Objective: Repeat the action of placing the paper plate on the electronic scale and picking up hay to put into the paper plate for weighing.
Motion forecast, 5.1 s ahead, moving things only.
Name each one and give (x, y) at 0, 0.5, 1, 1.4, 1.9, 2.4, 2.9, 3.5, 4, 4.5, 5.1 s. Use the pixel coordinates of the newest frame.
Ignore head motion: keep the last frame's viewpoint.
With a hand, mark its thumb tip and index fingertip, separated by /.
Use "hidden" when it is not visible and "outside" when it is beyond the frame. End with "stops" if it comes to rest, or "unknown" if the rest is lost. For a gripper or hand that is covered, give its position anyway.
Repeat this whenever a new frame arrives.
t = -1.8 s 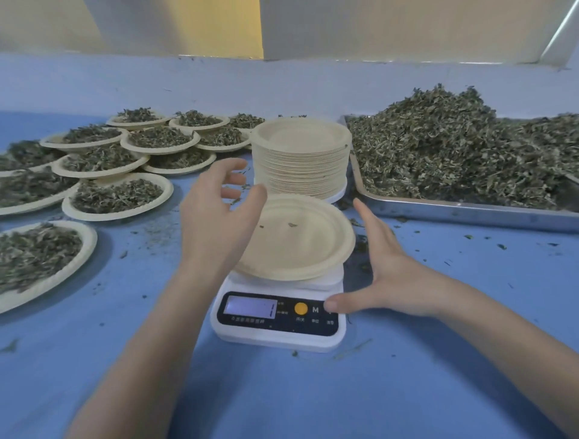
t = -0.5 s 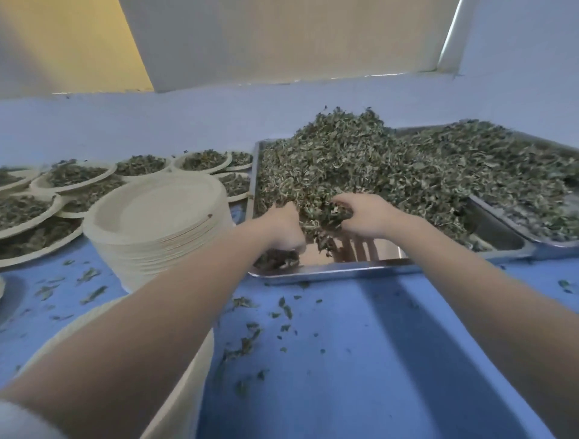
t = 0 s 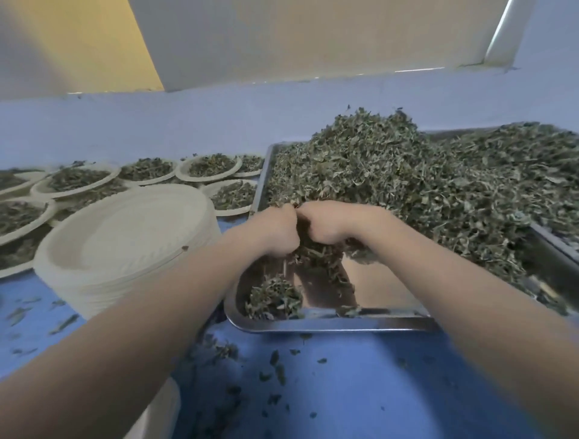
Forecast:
handful of hay: (308, 237) (308, 277) (309, 238) (322, 210) (166, 230) outside outside stops
small bunch of hay: hidden hidden hidden hidden hidden hidden hidden hidden hidden (286, 257) (207, 247)
left hand: (285, 233)/(287, 216) (282, 305)/(293, 234) (298, 289)/(290, 214) (319, 261)/(315, 194) (119, 327)/(135, 279) outside outside (82, 368)/(127, 332) (278, 283)/(288, 267) (268, 270)/(272, 245) (204, 290)/(233, 273)
right hand: (309, 230)/(288, 228) (326, 306)/(304, 252) (321, 247)/(315, 226) (316, 232)/(311, 186) (124, 282)/(87, 259) outside outside (95, 355)/(96, 368) (284, 274)/(291, 275) (281, 262)/(278, 255) (213, 249)/(196, 252)

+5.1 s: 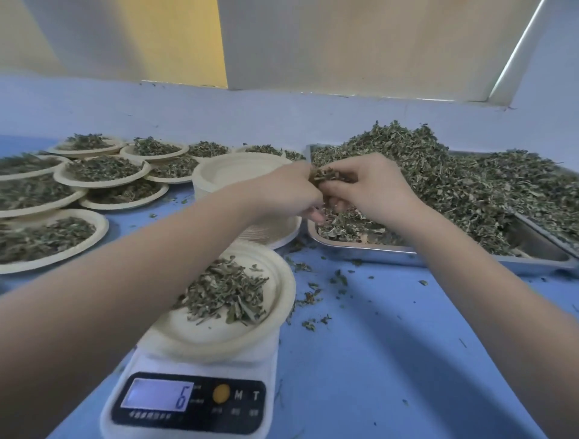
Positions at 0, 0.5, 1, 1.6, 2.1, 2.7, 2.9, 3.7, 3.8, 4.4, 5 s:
beige paper plate: (220, 300) (220, 300) (220, 300) (220, 300) (220, 300) (220, 300) (220, 300) (215, 294) (201, 272) outside outside
small bunch of hay: (327, 178) (202, 279) hidden hidden hidden hidden hidden hidden hidden hidden hidden
pinch of hay: hidden hidden hidden (331, 222) (327, 219) (237, 261) hidden hidden hidden hidden hidden
left hand: (316, 208)/(329, 203) (195, 237)/(213, 209) (186, 235)/(207, 216) (186, 213)/(225, 208) (183, 223)/(216, 218) (152, 235)/(187, 222) (150, 235)/(184, 220) (158, 249)/(167, 252) (127, 236)/(146, 240) outside outside
right hand: (322, 184)/(312, 184) (220, 271)/(216, 207) (219, 241)/(207, 236) (320, 230)/(323, 224) (329, 218)/(326, 214) (253, 226)/(240, 211) (301, 199)/(294, 196) (269, 258)/(266, 273) (258, 235)/(250, 246) (83, 161)/(91, 190) outside

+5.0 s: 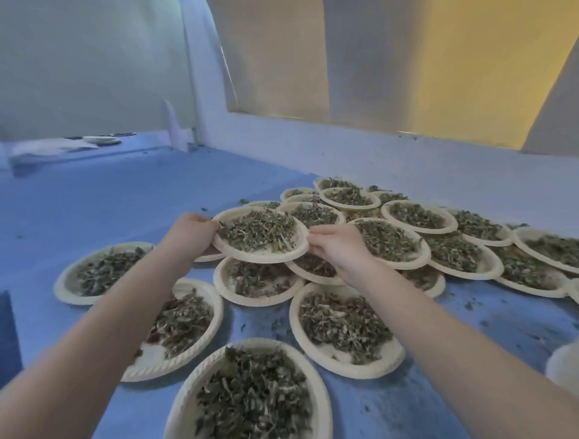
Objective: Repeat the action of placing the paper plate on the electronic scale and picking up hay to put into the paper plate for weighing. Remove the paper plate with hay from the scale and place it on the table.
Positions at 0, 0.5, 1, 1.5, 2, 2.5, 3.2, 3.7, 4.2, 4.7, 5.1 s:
beige paper plate: (261, 234) (180, 252) (222, 293) stops
beige paper plate: (566, 367) (566, 367) (566, 367) (566, 367) outside outside outside outside outside outside outside
left hand: (213, 226)/(221, 237) (130, 255)/(142, 257) (148, 245)/(160, 221) (522, 259)/(535, 252) outside outside outside outside outside outside outside
right hand: (308, 241)/(301, 235) (233, 251)/(238, 263) (235, 242)/(234, 230) (554, 271)/(518, 263) outside outside unknown

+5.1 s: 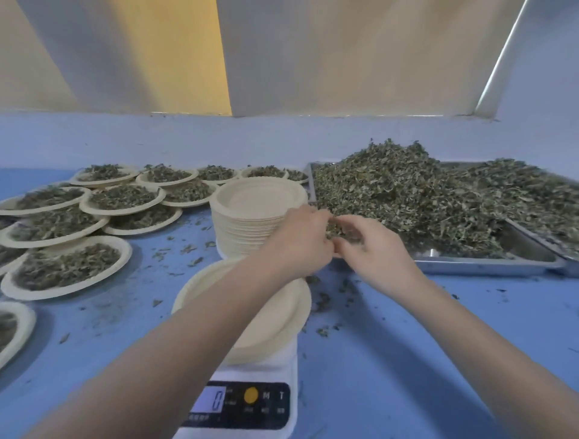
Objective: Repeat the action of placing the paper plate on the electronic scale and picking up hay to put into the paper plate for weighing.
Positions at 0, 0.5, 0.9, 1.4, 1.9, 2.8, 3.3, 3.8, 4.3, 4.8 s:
handful of hay: hidden (340, 219) (350, 237) (349, 245) (352, 238) (253, 264) (258, 300) stops
handful of hay: hidden hidden hidden hidden hidden hidden hidden hidden (367, 223) (353, 224)
left hand: (326, 234)/(328, 215) (343, 234)/(339, 229) (337, 237)/(335, 207) (340, 249)/(339, 239) (345, 242)/(344, 241) (238, 268)/(244, 251) (235, 249)/(255, 247) (279, 217)/(289, 225) (344, 220)/(350, 222) (334, 223)/(336, 215)
right hand: (333, 236)/(332, 214) (349, 222)/(334, 210) (351, 225)/(337, 218) (347, 257)/(349, 244) (347, 255)/(353, 246) (231, 275)/(229, 252) (238, 259)/(236, 253) (269, 244)/(283, 241) (377, 229)/(364, 220) (372, 219)/(349, 210)

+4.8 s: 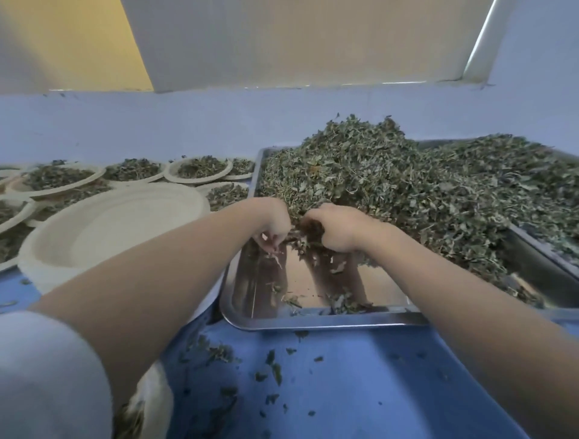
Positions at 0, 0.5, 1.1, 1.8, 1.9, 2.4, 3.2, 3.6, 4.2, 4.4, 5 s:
handful of hay: (303, 237) (307, 251) (268, 218) outside outside outside hidden hidden hidden hidden hidden
pinch of hay: hidden hidden hidden hidden hidden hidden (32, 394) (25, 390) (16, 358) (15, 348) (5, 364)
left hand: (272, 242)/(281, 226) (287, 284)/(292, 266) (258, 261)/(269, 242) outside outside outside outside outside outside outside outside
right hand: (327, 231)/(298, 217) (299, 276)/(291, 239) (257, 243)/(245, 222) outside outside outside outside outside outside outside outside

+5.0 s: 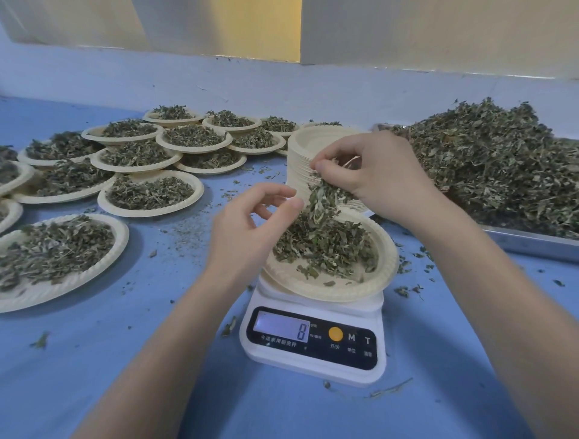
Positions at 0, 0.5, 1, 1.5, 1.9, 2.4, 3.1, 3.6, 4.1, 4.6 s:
pinch of hay: (329, 190) (364, 159) (436, 207) hidden hidden hidden hidden hidden hidden hidden
pinch of hay: hidden hidden hidden hidden (324, 222) (349, 180) (358, 177) (426, 167) (425, 174) hidden
left hand: (300, 197)/(301, 193) (366, 167)/(360, 151) (448, 186)/(447, 157) (328, 185)/(342, 182) (320, 205)/(335, 202) (330, 148)/(344, 149) (344, 172)/(364, 159) (413, 165)/(441, 155) (407, 174)/(428, 159) (274, 197)/(284, 181)
right hand: (313, 163)/(311, 170) (358, 123)/(349, 128) (428, 187)/(424, 191) (307, 204)/(318, 207) (311, 229)/(310, 222) (332, 154)/(330, 150) (350, 152)/(344, 146) (422, 147)/(418, 139) (425, 178)/(422, 189) (367, 218)/(378, 232)

